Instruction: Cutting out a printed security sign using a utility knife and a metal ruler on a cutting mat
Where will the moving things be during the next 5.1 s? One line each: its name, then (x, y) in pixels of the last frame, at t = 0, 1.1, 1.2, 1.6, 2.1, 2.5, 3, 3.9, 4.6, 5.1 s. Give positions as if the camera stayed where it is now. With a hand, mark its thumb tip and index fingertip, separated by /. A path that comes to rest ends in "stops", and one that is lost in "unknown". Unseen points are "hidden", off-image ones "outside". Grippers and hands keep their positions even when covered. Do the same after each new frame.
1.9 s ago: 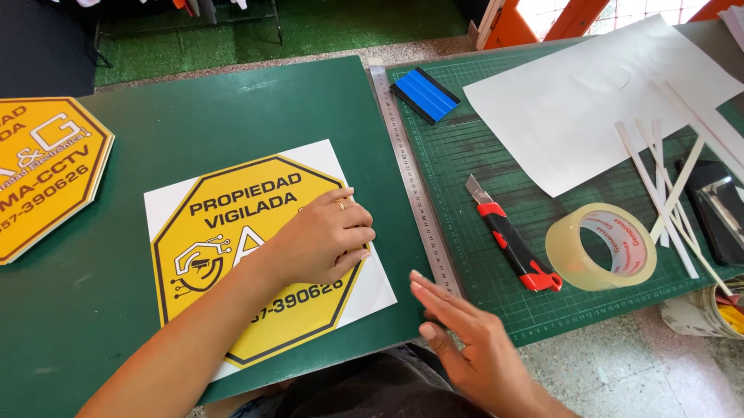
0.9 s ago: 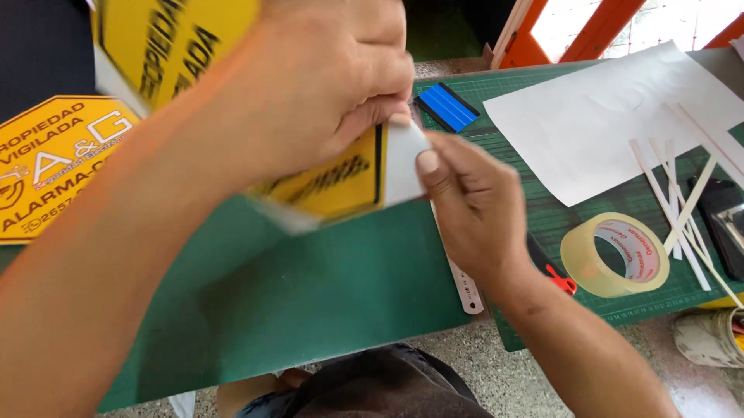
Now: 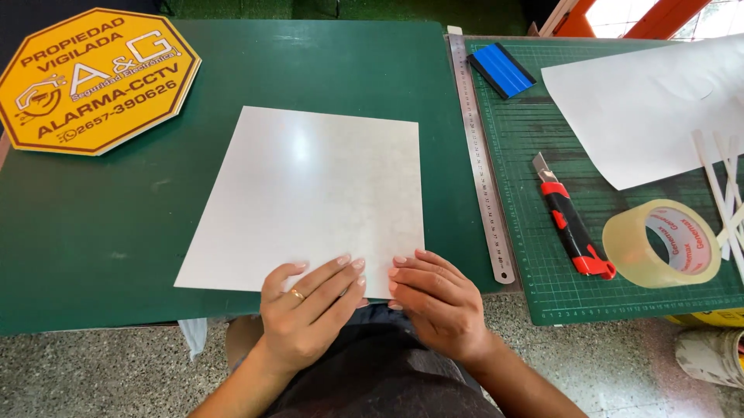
square white sheet printed with a yellow security sign: (316, 195) (324, 192) (322, 192) (329, 190) (337, 190) (343, 196) (345, 193) (351, 193) stops
left hand: (362, 293)/(361, 288) (372, 278)/(374, 285) (367, 274)/(373, 283) (324, 294)/(322, 277) (348, 277)/(346, 272) (354, 288)/(355, 279) (359, 286)/(357, 282) (324, 296)/(327, 285) (294, 310)/(294, 300) (301, 303)/(310, 297)
right hand: (393, 297)/(389, 293) (397, 284)/(390, 288) (401, 281)/(389, 283) (412, 279)/(405, 283) (372, 288)/(368, 284) (388, 283)/(363, 282) (377, 274)/(368, 285) (352, 279)/(341, 289) (353, 282)/(345, 296) (337, 288)/(323, 296)

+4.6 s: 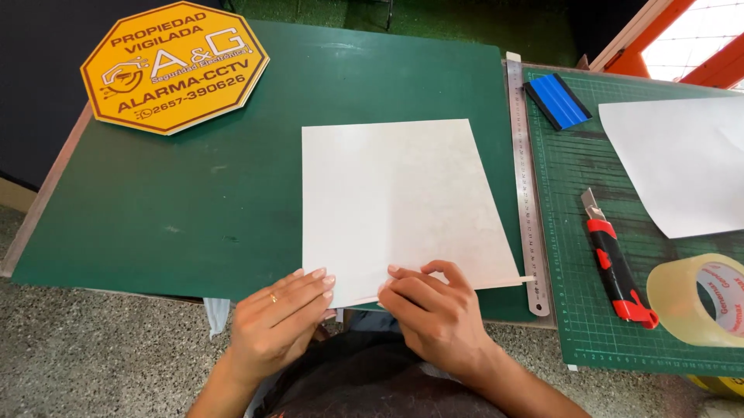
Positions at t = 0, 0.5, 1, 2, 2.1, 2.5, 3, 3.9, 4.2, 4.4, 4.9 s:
square white sheet printed with a yellow security sign: (399, 206) (402, 203) (402, 203) (410, 214) (409, 215) (418, 96) (305, 94) (355, 211) (346, 202) (347, 195) (343, 192)
metal ruler: (524, 175) (524, 175) (524, 175) (524, 175) (524, 175) (524, 175) (524, 175) (537, 192) (511, 187) (496, 186) (426, 187)
thin white offcut strip: (448, 289) (448, 284) (451, 278) (615, 285) (697, 273) outside hidden hidden hidden hidden hidden
left hand: (330, 308)/(332, 298) (337, 302)/(345, 298) (335, 298)/(346, 297) (341, 323)/(344, 319) (340, 326)/(346, 318) (261, 49)/(265, 60) outside (401, 176)/(357, 136) (388, 239)/(380, 137) (369, 236)/(394, 139) (418, 214)/(411, 115)
right hand: (391, 289)/(381, 302) (373, 293)/(358, 298) (375, 289)/(361, 297) (514, 345)/(508, 344) (592, 372)/(582, 355) outside outside (582, 322)/(556, 310) (542, 325)/(524, 314) (483, 322)/(478, 312) (432, 333)/(432, 327)

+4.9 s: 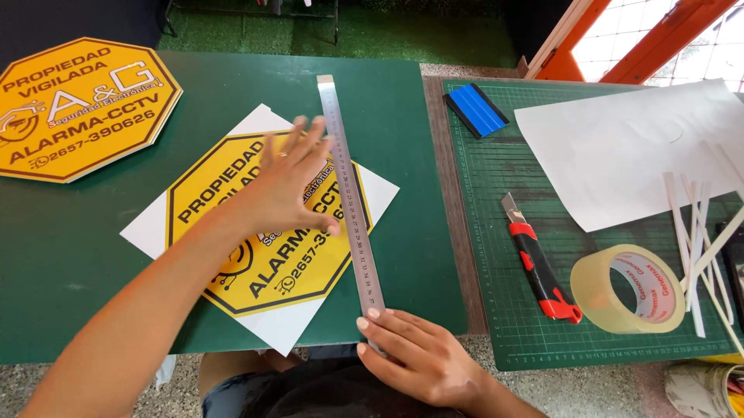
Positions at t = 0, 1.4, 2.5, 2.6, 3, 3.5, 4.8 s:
metal ruler: (351, 207) (357, 202) (364, 202) stops
red and black utility knife: (536, 264) (536, 264) (384, 200) (379, 197) (369, 198) (386, 248) (369, 200)
left hand: (346, 235)/(333, 135) (367, 225)/(349, 153) (370, 245)/(349, 159) (370, 245)/(349, 159) (371, 246)/(351, 158) (377, 251)/(354, 154) (371, 246)/(350, 161)
right hand: (366, 358)/(364, 352) (376, 345)/(369, 299) (386, 218)/(393, 186) (382, 217)/(391, 184) (372, 219)/(376, 184) (390, 276)/(393, 227) (372, 221)/(377, 185)

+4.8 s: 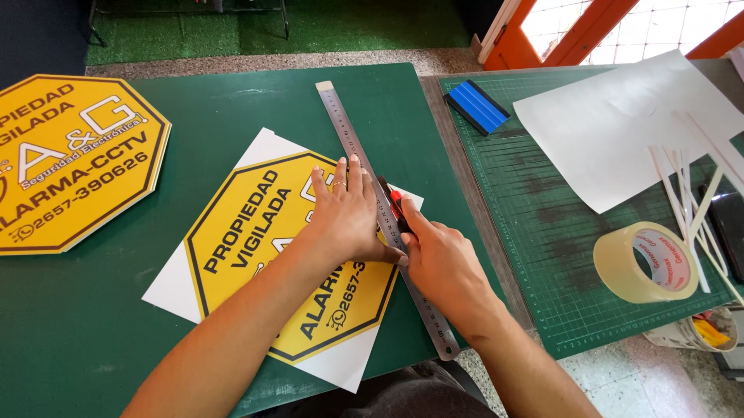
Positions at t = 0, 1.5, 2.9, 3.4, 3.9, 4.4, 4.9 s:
red and black utility knife: (401, 216) (406, 213) (436, 283) (427, 233) (401, 218) (404, 226) (444, 294)
right hand: (407, 236)/(402, 198) (414, 235)/(409, 194) (455, 329)/(437, 268) (436, 263)/(438, 206) (410, 241)/(406, 200) (420, 253)/(404, 212) (459, 334)/(446, 274)

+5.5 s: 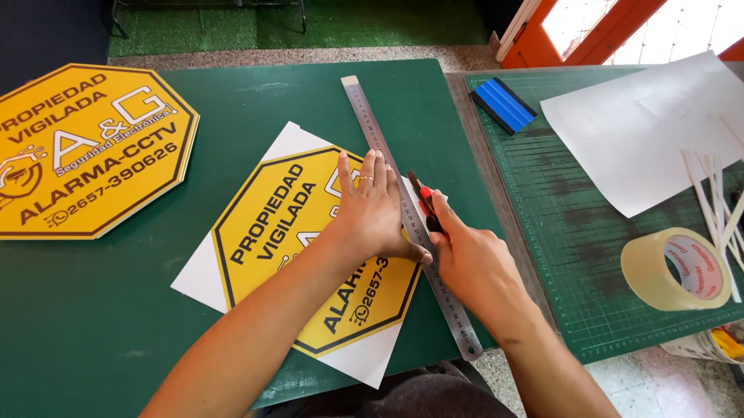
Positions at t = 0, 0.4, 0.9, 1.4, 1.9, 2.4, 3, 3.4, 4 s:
red and black utility knife: (432, 215) (425, 215) (432, 234) (461, 289) (440, 219) (429, 215) (428, 221) (461, 284) (570, 251)
right hand: (439, 237)/(435, 195) (433, 237)/(428, 196) (444, 265)/(431, 218) (479, 334)/(464, 273) (447, 245)/(445, 201) (436, 236)/(431, 194) (447, 247)/(429, 207) (476, 323)/(462, 263) (570, 283)/(575, 239)

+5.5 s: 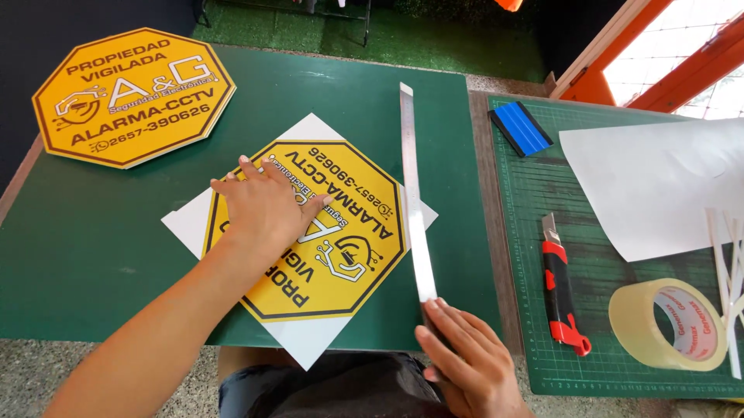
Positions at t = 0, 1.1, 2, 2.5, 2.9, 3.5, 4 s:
metal ruler: (414, 203) (395, 205) (404, 151) (391, 205) (387, 212) stops
left hand: (329, 197)/(264, 161) (401, 216)/(399, 174) (440, 233)/(438, 216) (393, 212)/(388, 177) (395, 216)/(384, 177) stops
right hand: (427, 373)/(418, 329) (408, 384)/(402, 316) (366, 378)/(363, 306) (390, 364)/(394, 297) (392, 370)/(382, 319) (386, 375)/(382, 313) (386, 376)/(380, 315)

